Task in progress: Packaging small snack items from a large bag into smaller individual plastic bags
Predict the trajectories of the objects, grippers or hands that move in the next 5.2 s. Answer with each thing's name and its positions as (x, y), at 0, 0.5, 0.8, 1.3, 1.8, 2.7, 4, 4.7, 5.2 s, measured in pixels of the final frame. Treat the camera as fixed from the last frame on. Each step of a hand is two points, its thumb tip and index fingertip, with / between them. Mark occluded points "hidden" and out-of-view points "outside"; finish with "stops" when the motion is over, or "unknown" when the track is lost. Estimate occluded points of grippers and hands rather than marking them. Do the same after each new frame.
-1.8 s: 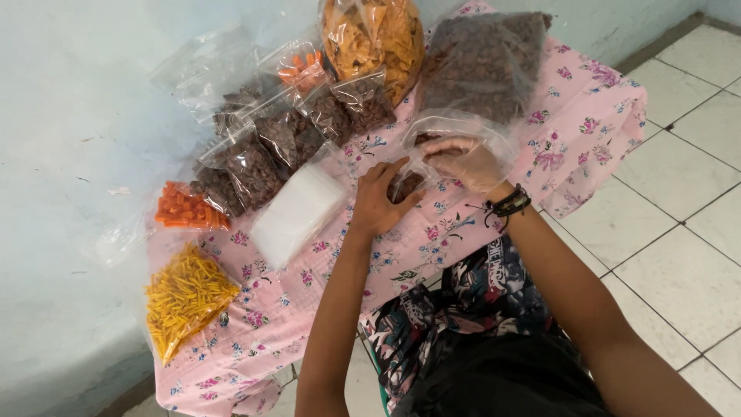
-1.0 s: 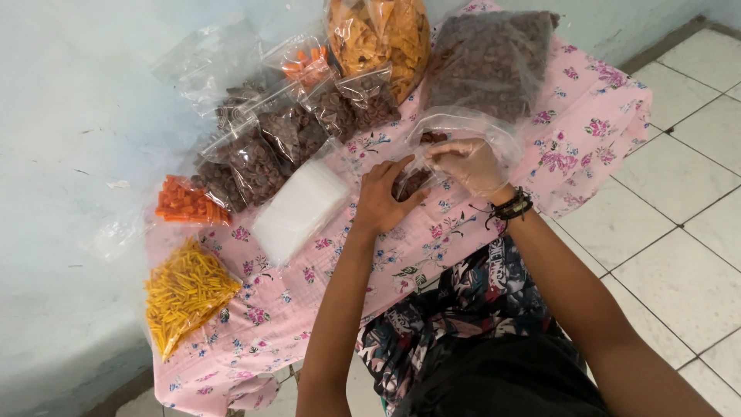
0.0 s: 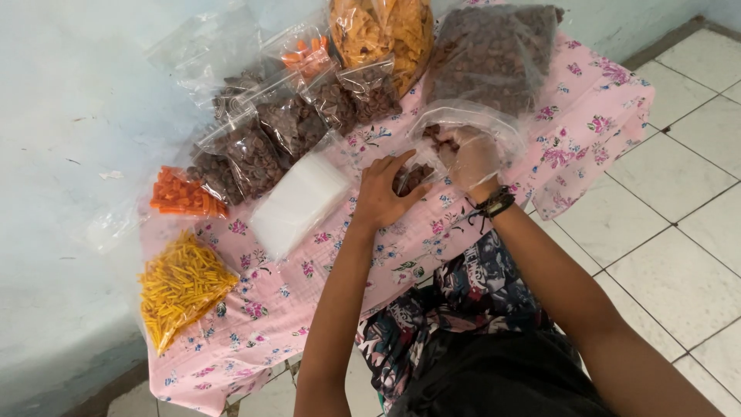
right hand: (439, 145)/(437, 139) (438, 146)/(436, 135) (432, 150)/(437, 133) (430, 151)/(422, 143) (425, 150)/(429, 146) (429, 158)/(418, 150) (442, 158)/(442, 164) (437, 164)/(442, 168) (443, 133)/(443, 120)

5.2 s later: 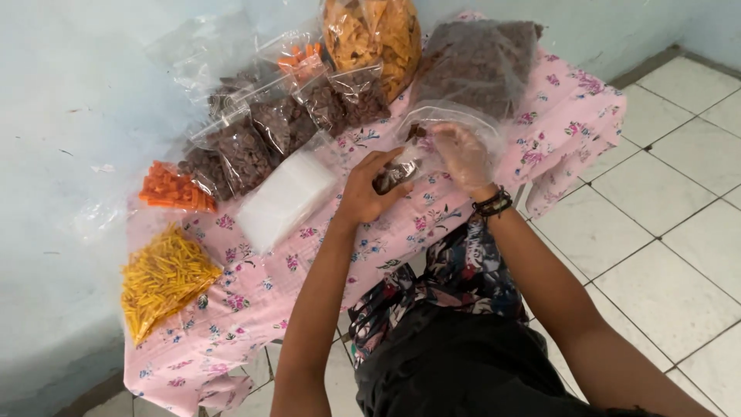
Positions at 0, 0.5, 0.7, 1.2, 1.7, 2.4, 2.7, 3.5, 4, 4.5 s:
small clear zip bag partly filled with brown snacks: (396, 173) (361, 154) (390, 163) (396, 171) stops
left hand: (409, 189)/(401, 148) (382, 163)/(354, 121) (406, 184)/(388, 139) (408, 191)/(400, 150) stops
right hand: (426, 132)/(426, 120) (406, 150)/(417, 137) (407, 147)/(412, 141) (412, 133)/(415, 127) (415, 153)/(418, 143) (416, 157)/(415, 152) (419, 158)/(415, 149) (418, 163)/(417, 150) (417, 166)/(416, 153) (420, 152)/(409, 157)

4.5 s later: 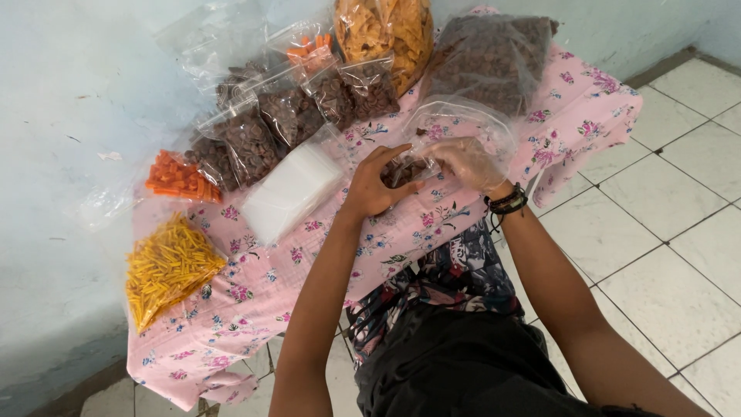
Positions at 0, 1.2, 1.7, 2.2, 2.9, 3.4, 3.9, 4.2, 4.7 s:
right hand: (430, 147)/(419, 152) (427, 137)/(437, 141) (419, 134)/(437, 134) (426, 130)/(446, 139) (441, 129)/(449, 132) (418, 132)/(438, 134) (424, 137)/(429, 139) (428, 135)/(432, 139) (431, 125)/(443, 132)

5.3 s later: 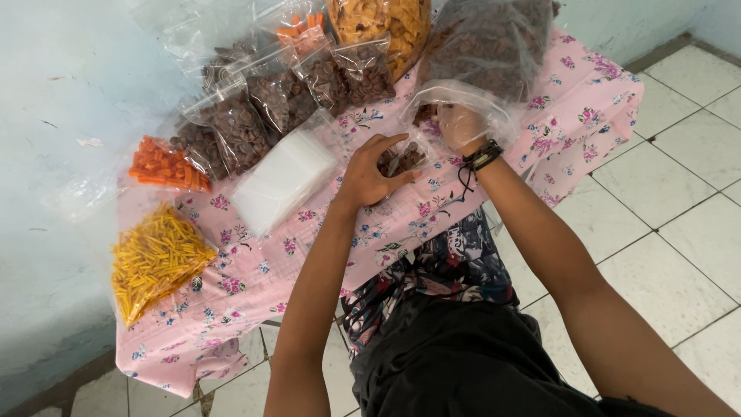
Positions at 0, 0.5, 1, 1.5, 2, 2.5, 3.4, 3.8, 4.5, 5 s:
right hand: (443, 117)/(448, 119) (440, 125)/(429, 114) (427, 142)/(428, 127) (422, 137)/(425, 126) (430, 133)/(430, 123) (423, 133)/(421, 111) (408, 124)/(415, 115) (414, 122)/(417, 113) stops

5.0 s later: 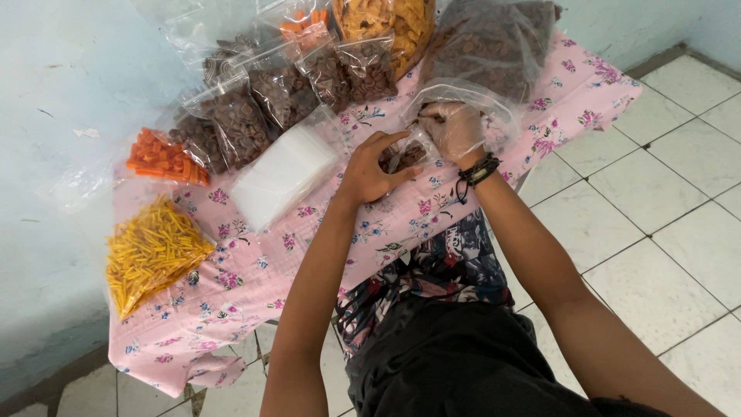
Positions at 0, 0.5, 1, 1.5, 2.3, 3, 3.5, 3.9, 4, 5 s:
right hand: (421, 119)/(418, 114) (415, 126)/(412, 118) (422, 118)/(419, 111) (425, 130)/(419, 124) (418, 119)/(425, 115) (413, 129)/(411, 122) (428, 116)/(431, 109) (426, 140)/(417, 136) (429, 140)/(419, 138) (449, 155)/(449, 150)

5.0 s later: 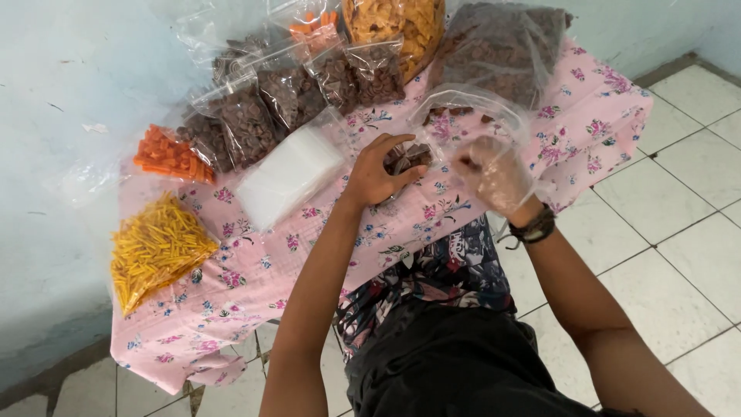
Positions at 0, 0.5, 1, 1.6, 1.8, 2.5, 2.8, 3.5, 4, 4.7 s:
small clear zip bag partly filled with brown snacks: (410, 159) (411, 158) (412, 162) (412, 161) (409, 154) (377, 140) (378, 140) (393, 139) stops
left hand: (424, 171)/(414, 136) (421, 172)/(413, 137) (424, 174)/(416, 143) (427, 184)/(414, 134) (428, 188)/(406, 121) (415, 149)/(358, 121) (413, 152)/(360, 125) (404, 137)/(385, 115) (403, 135)/(387, 110) (405, 138)/(388, 119)
right hand: (455, 159)/(455, 154) (442, 130)/(455, 133) (455, 51)/(493, 27) (427, 121)/(446, 124) (431, 134)/(430, 108) (390, 133)/(381, 107) (378, 134)/(384, 124) (399, 116)/(403, 118) (434, 104)/(444, 115) (420, 133)/(430, 127)

